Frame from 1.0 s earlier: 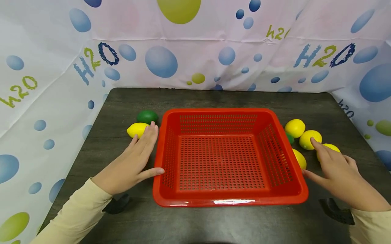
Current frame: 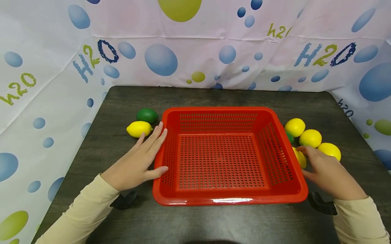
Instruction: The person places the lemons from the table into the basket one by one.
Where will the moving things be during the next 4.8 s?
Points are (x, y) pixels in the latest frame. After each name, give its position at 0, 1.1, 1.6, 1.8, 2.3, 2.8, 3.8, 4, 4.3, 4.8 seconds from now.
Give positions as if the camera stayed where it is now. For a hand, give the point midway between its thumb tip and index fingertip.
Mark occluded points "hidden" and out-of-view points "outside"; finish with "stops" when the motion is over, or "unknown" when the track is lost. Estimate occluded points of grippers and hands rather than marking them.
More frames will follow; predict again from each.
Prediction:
yellow lemon: (298, 159) (298, 158) (303, 153) (311, 148) (315, 139) (311, 126) (286, 115) (283, 113) (276, 112) (264, 113)
right hand: (295, 160) (295, 155) (305, 154) (316, 150) (322, 139) (317, 127) (291, 115) (287, 114) (280, 112) (265, 113)

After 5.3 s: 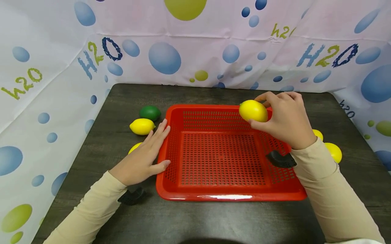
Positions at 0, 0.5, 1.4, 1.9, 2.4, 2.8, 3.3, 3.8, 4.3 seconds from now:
yellow lemon: (254, 112) (247, 112) (233, 112) (224, 111) (219, 113) (213, 118) (207, 122) (202, 126) (198, 128)
right hand: (254, 112) (247, 111) (232, 111) (223, 111) (219, 113) (213, 118) (207, 124) (201, 126) (197, 129)

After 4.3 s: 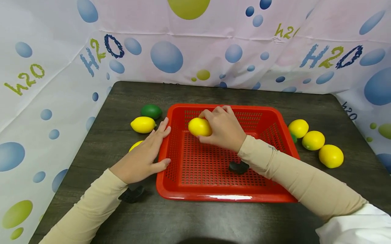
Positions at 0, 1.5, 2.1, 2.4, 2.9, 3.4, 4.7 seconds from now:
yellow lemon: (200, 127) (192, 130) (191, 131) (190, 133) (189, 132) (190, 133) (189, 137)
right hand: (199, 129) (190, 130) (189, 131) (188, 132) (187, 132) (189, 133) (221, 107)

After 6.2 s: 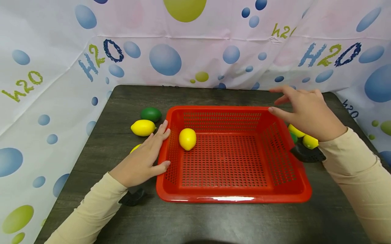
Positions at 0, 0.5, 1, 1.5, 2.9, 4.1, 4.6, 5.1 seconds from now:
right hand: (269, 100) (277, 102) (287, 105) (294, 110) (314, 124) (334, 140) (338, 144) (340, 150)

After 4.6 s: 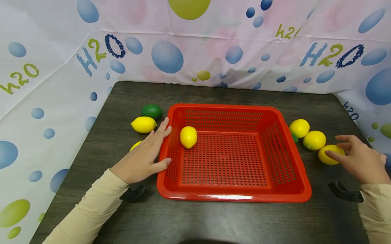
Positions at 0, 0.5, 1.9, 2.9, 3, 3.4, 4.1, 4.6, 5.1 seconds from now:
yellow lemon: (331, 155) (332, 154) (332, 159) (331, 159) (331, 159) (331, 159) (337, 148) (335, 134) (323, 126)
right hand: (338, 145) (340, 151) (340, 159) (340, 160) (340, 160) (339, 161) (346, 152) (344, 138) (330, 127)

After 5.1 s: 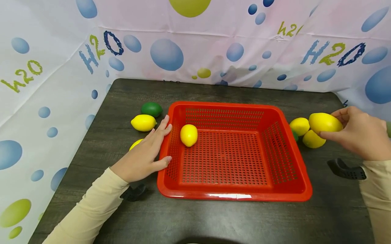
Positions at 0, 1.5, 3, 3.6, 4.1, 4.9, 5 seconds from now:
yellow lemon: (326, 125) (276, 113) (257, 116) (251, 118) (245, 121) (236, 124) (235, 124)
right hand: (331, 126) (278, 114) (259, 116) (253, 119) (247, 122) (237, 126) (236, 126)

